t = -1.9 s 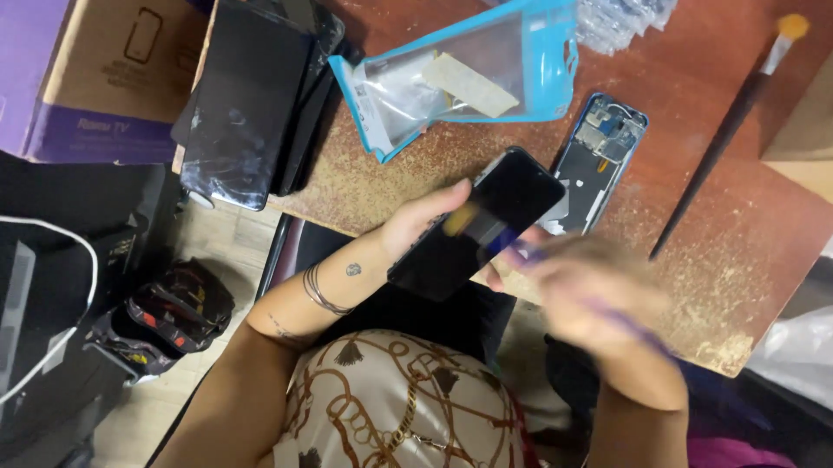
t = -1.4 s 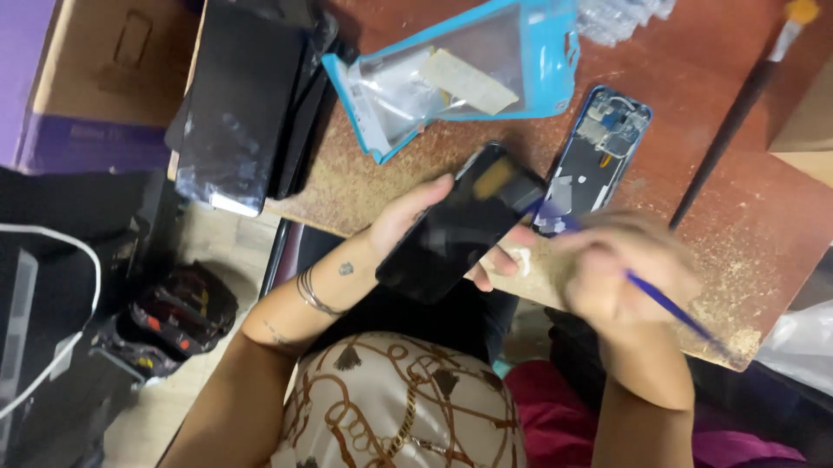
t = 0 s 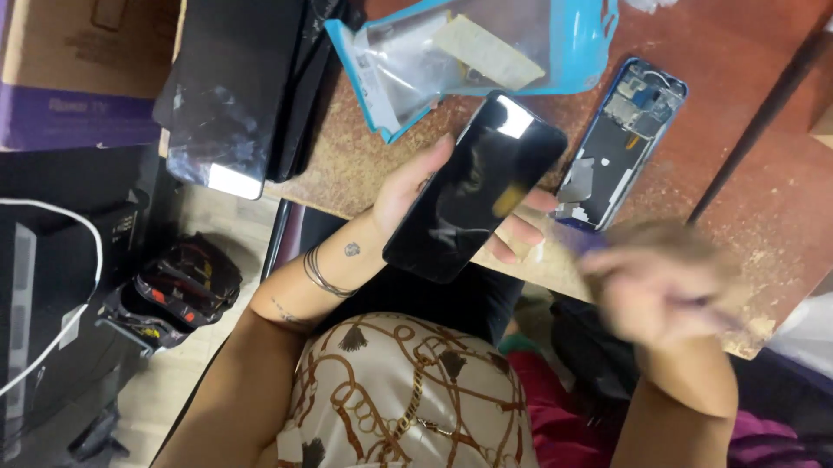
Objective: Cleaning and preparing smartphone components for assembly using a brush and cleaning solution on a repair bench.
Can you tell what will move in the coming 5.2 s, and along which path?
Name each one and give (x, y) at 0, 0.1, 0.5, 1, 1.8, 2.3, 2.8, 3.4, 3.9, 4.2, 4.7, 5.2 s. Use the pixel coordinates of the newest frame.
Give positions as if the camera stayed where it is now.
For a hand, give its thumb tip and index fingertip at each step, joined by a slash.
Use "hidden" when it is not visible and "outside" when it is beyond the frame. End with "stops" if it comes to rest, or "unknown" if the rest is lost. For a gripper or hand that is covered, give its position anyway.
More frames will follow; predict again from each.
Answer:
phone screen assembly: (474, 187) (474, 190) (476, 186) (475, 187) (475, 187) (476, 193) (471, 196) (470, 195) (471, 200) (476, 217) (471, 221) (462, 187)
blue-handled brush: (638, 270) (671, 268) (618, 298) (571, 324) (605, 308) (535, 377) (558, 329) (608, 270) (631, 260) (714, 265) (780, 300) (599, 342)
left hand: (449, 139)/(543, 165) (445, 136)/(543, 169) (451, 134)/(545, 169) (450, 137)/(545, 170) (452, 134)/(543, 157) (456, 140)/(550, 174) (456, 141)/(543, 182) (456, 149)/(542, 180) (456, 148)/(540, 165) (459, 188)/(542, 194) (439, 185)/(534, 198) (414, 140)/(529, 148)
right hand: (694, 300)/(604, 289) (708, 259)/(692, 272) (595, 301)/(577, 303) (537, 339)/(531, 332) (556, 296)/(543, 301) (487, 384)/(531, 384) (493, 327)/(495, 334) (563, 245)/(551, 244) (645, 279)/(559, 244) (702, 255)/(665, 237) (758, 280)/(705, 269) (580, 327)/(554, 316)

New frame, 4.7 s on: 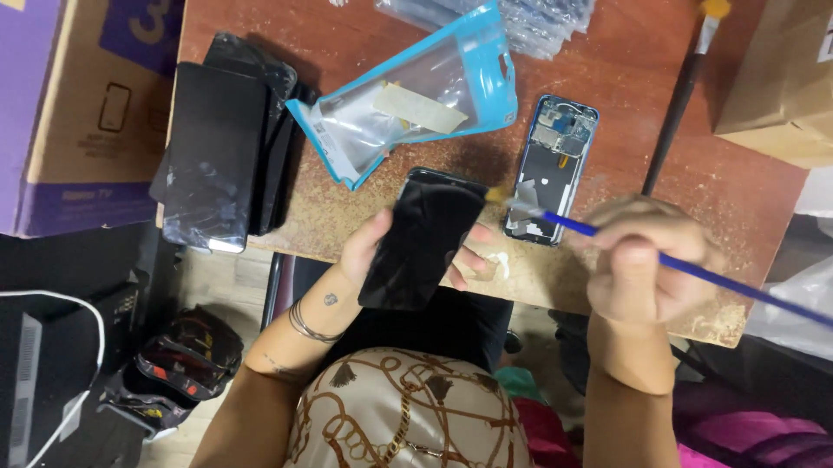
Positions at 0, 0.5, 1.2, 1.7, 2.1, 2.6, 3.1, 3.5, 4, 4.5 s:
phone screen assembly: (422, 239) (410, 212) (425, 239) (425, 232) (426, 238) (416, 234) (417, 231) (428, 238) (439, 244) (437, 242)
blue-handled brush: (657, 257) (545, 328) (526, 377) (533, 338) (506, 344) (506, 336) (498, 342) (511, 322) (494, 335) (511, 336)
left hand: (387, 211)/(475, 214) (361, 178)/(464, 174) (403, 226)/(428, 171) (379, 193)/(463, 179) (383, 216)/(465, 187) (362, 237)/(456, 186) (354, 225)/(460, 186) (368, 226)/(472, 214) (382, 222)/(486, 238) (386, 215)/(481, 217)
right hand: (633, 243)/(604, 245) (525, 316)/(508, 312) (525, 394)/(509, 362) (528, 331)/(517, 318) (497, 357)/(484, 330) (498, 325)/(483, 322) (492, 357)/(482, 326) (508, 335)/(493, 311) (486, 340)/(475, 319) (500, 329)/(480, 315)

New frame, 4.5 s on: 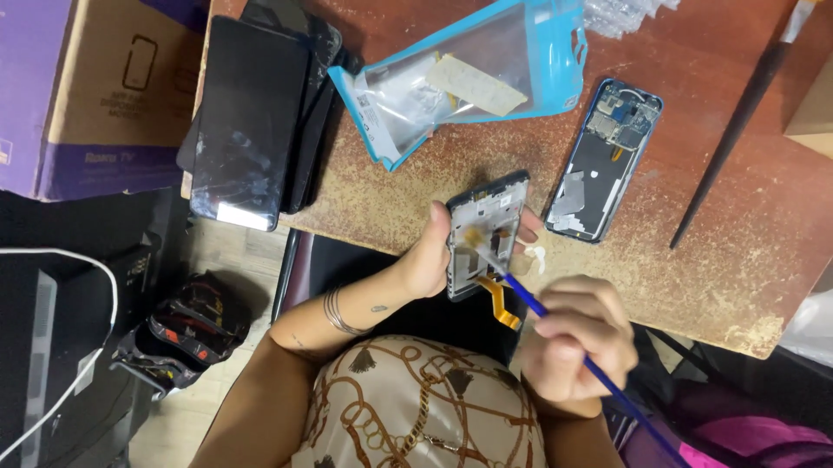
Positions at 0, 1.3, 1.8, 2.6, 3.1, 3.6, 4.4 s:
blue-handled brush: (575, 348) (597, 280) (601, 266) (580, 282) (634, 309) (647, 310) (615, 306)
left hand: (436, 203)/(533, 209) (451, 179)/(522, 236) (453, 178)/(524, 237) (449, 172)/(526, 227) (446, 177)/(524, 237) stops
right hand: (568, 342)/(537, 320) (592, 272)/(551, 269) (600, 261)/(557, 259) (573, 269)/(536, 274) (629, 286)/(591, 287) (643, 288)/(602, 287) (619, 304)/(584, 286)

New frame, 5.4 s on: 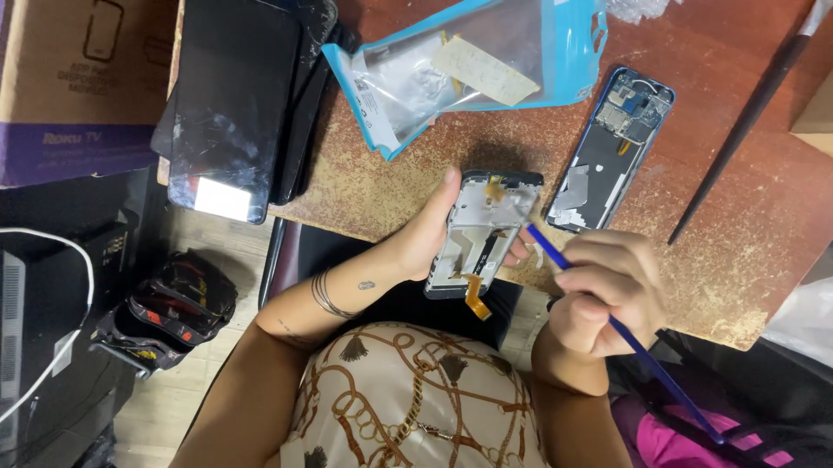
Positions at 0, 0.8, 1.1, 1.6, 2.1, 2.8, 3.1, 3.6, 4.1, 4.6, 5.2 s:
blue-handled brush: (603, 309) (567, 321) (595, 323) (596, 316) (611, 324) (563, 316) (577, 336) (557, 308) (572, 311) (587, 316) (639, 297)
left hand: (455, 166)/(529, 230) (456, 173)/(534, 238) (463, 174)/(534, 240) (442, 162)/(537, 222) (445, 161)/(527, 216) (439, 152)/(526, 227) (444, 152)/(532, 202) (439, 148)/(526, 222) (439, 147)/(528, 213) (437, 149)/(533, 200) (441, 161)/(530, 207)
right hand: (582, 314)/(555, 281) (548, 321)/(527, 295) (568, 318)/(543, 296) (564, 312)/(542, 284) (577, 322)/(552, 303) (534, 305)/(520, 286) (552, 319)/(540, 297) (527, 300)/(511, 294) (543, 310)/(527, 284) (557, 317)/(541, 295) (668, 322)/(629, 291)

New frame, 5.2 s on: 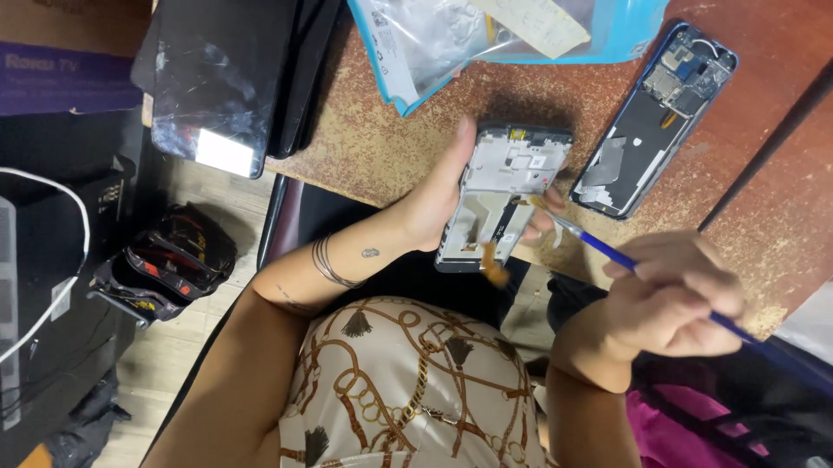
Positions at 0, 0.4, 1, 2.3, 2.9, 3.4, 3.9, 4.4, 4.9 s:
phone screen assembly: (502, 199) (508, 199) (504, 189) (473, 167) (468, 154) (493, 161) (496, 156) (503, 171) (517, 177)
blue-handled brush: (677, 292) (653, 323) (608, 342) (600, 358) (606, 351) (613, 389) (593, 392) (682, 362) (612, 261)
left hand: (464, 121)/(559, 182) (479, 130)/(562, 187) (461, 113)/(560, 167) (385, 124)/(535, 150) (364, 117)/(519, 121) (399, 95)/(526, 102) (407, 92)/(519, 87) (425, 95)/(547, 131) (434, 105)/(575, 107)
right hand: (710, 323)/(664, 284) (639, 306)/(616, 286) (578, 329)/(559, 314) (603, 328)/(573, 336) (631, 359)/(594, 336) (639, 429)/(580, 371) (612, 435)/(556, 377) (732, 406)/(653, 362) (566, 262)/(609, 251)

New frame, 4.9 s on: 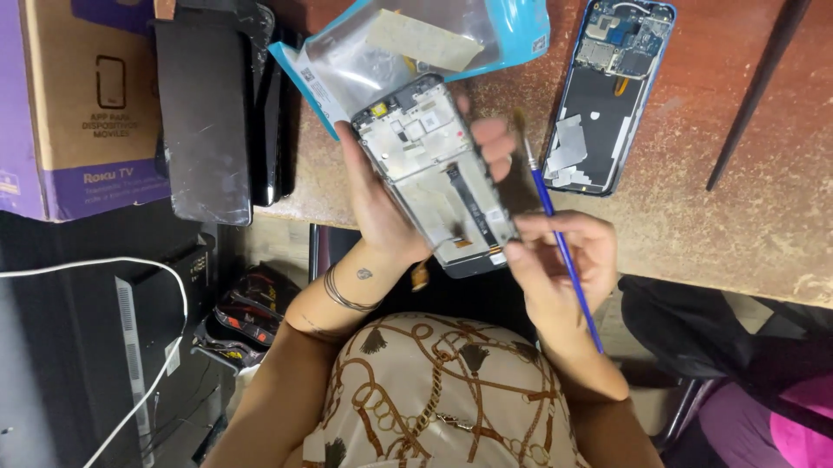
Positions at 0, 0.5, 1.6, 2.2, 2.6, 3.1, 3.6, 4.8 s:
phone screen assembly: (436, 175) (495, 151) (468, 192) (459, 194) (449, 195) (464, 209) (451, 185) (469, 178)
blue-handled brush: (557, 234) (576, 249) (522, 372) (538, 344) (609, 333) (635, 308) (762, 237) (696, 163)
left hand: (342, 133)/(470, 103) (455, 302)/(447, 132) (426, 149)/(513, 202) (408, 154)/(519, 185) (396, 153)/(504, 189) (410, 163)/(519, 215) (413, 150)/(482, 177) (482, 249)/(451, 134)
right hand: (514, 245)/(551, 225) (507, 260)/(556, 271) (489, 368)/(483, 332) (532, 350)/(505, 337) (560, 319)/(538, 304) (598, 315)/(570, 276) (735, 208)/(704, 214) (577, 176)/(705, 137)

